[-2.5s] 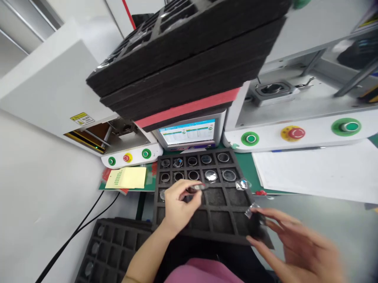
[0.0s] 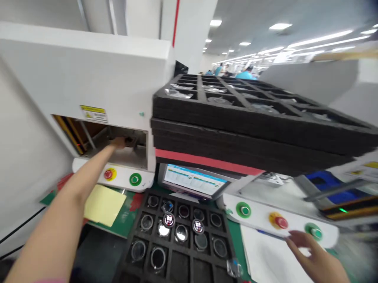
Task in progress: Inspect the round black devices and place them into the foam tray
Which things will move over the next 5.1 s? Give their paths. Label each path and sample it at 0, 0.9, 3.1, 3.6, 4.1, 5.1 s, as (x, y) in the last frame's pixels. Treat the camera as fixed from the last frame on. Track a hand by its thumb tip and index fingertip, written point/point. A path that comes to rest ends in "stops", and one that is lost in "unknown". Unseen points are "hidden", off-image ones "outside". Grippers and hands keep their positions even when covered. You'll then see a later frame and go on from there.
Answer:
round black device: (169, 220) (169, 220) hidden hidden (129, 137) hidden
round black device: (198, 226) (198, 226) (281, 178) (281, 175) (281, 171) (296, 184)
round black device: hidden (158, 207) (159, 238) (159, 238) (159, 238) (158, 245)

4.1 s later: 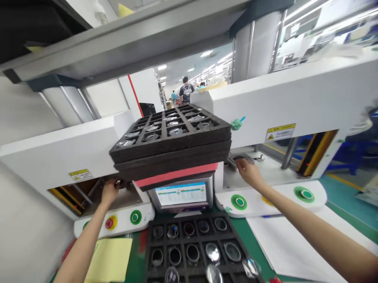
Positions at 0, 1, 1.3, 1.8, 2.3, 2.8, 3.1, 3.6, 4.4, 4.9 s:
round black device: (239, 160) (249, 167) (249, 167) hidden hidden hidden hidden hidden hidden hidden
round black device: (172, 276) outside (172, 278) outside outside outside outside outside outside outside
left hand: (124, 185)/(122, 181) outside/(171, 278) outside/(176, 267) outside outside outside outside outside outside outside
right hand: (229, 168)/(231, 164) (186, 222)/(188, 214) (197, 252)/(206, 258) outside outside outside outside outside outside outside

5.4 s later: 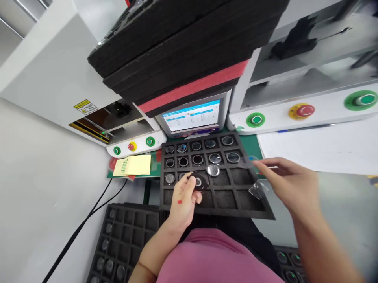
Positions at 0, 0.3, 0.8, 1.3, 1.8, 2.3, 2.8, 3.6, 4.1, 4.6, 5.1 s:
round black device: (199, 182) (201, 187) (195, 183) (196, 183) (184, 176) (202, 176) stops
round black device: (213, 170) (213, 170) (213, 170) (213, 170) (213, 170) (213, 170) (213, 170) (217, 186) (218, 192) stops
clear protective film: (248, 163) (235, 190) (205, 187) (204, 185) hidden hidden hidden hidden hidden hidden hidden
small red sticker: (180, 202) (186, 208) (186, 214) (192, 219) (184, 198) hidden hidden (193, 213) (191, 216) stops
left hand: (200, 177)/(200, 181) (207, 180)/(207, 188) (195, 178)/(206, 175) (200, 184)/(208, 178) (187, 179)/(188, 177) (201, 183)/(205, 179) (211, 180)/(210, 171) (221, 189)/(220, 188) (223, 197)/(223, 191) stops
right hand: (252, 162)/(255, 167) (240, 188)/(245, 196) (214, 187)/(215, 198) (209, 188)/(213, 199) (246, 182)/(255, 188) (254, 184)/(263, 189) (256, 182)/(264, 186) (231, 192)/(244, 198) (231, 199)/(245, 210) (232, 197)/(247, 212) (231, 196)/(248, 207)

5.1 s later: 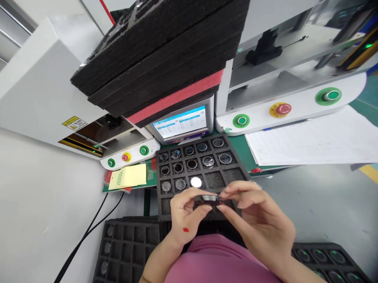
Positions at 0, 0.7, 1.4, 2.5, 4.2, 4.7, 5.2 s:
round black device: (209, 200) (173, 174) (194, 188) (181, 179) (180, 192) stops
round black device: hidden hidden hidden hidden (110, 259) (106, 256) (174, 212)
clear protective film: (252, 188) (250, 189) (240, 191) (184, 179) hidden hidden hidden
small red sticker: (186, 230) (166, 204) (180, 214) (179, 208) hidden hidden (142, 230)
left hand: (214, 203)/(215, 198) (180, 175)/(179, 175) (197, 183)/(200, 186) (189, 180)/(189, 178) (116, 253)/(112, 254) (108, 247)/(106, 249) (149, 222)/(173, 209)
right hand: (222, 203)/(238, 214) (247, 187)/(250, 181) (240, 190)/(254, 171) (238, 181)/(260, 177) unknown

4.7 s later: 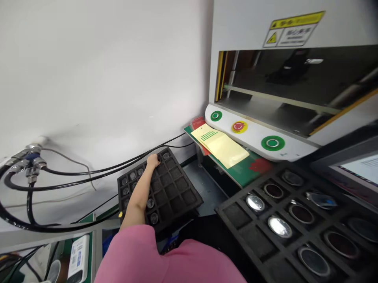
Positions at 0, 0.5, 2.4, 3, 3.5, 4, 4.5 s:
round black device: (158, 158) (284, 246) hidden outside stops
round black device: hidden hidden (166, 155) (167, 152) outside outside outside
clear protective film: hidden (304, 262) hidden hidden outside stops
small red sticker: hidden (248, 219) hidden hidden (274, 243) (287, 245) outside
left hand: (162, 156)/(160, 154) (304, 253)/(299, 251) (170, 154)/(167, 152) (172, 150)/(169, 148) outside outside unknown

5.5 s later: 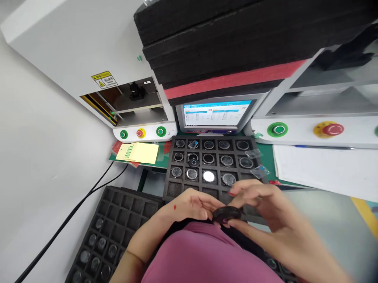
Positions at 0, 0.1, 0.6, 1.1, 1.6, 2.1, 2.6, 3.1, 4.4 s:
round black device: (227, 214) (225, 213) (216, 201) (226, 214) (231, 213) (229, 210) (230, 199) (220, 197) (226, 218)
small red sticker: (175, 207) (181, 208) (184, 223) (190, 229) (194, 229) (195, 225) (186, 212) (201, 226) (184, 213)
left hand: (215, 218)/(230, 210) (215, 228)/(231, 204) (224, 226)/(214, 184) (229, 230)/(228, 197) (230, 226)/(233, 197) (230, 224)/(231, 196) (226, 214)/(238, 194) (222, 194)/(225, 197) (226, 195)/(236, 228)
right hand: (229, 216)/(241, 206) (229, 215)/(236, 204) (248, 209)/(284, 218) (238, 220)/(269, 225) (239, 220)/(267, 220) (233, 214)/(257, 207) (236, 200)/(253, 183) (227, 200)/(241, 184) (222, 226)/(238, 204)

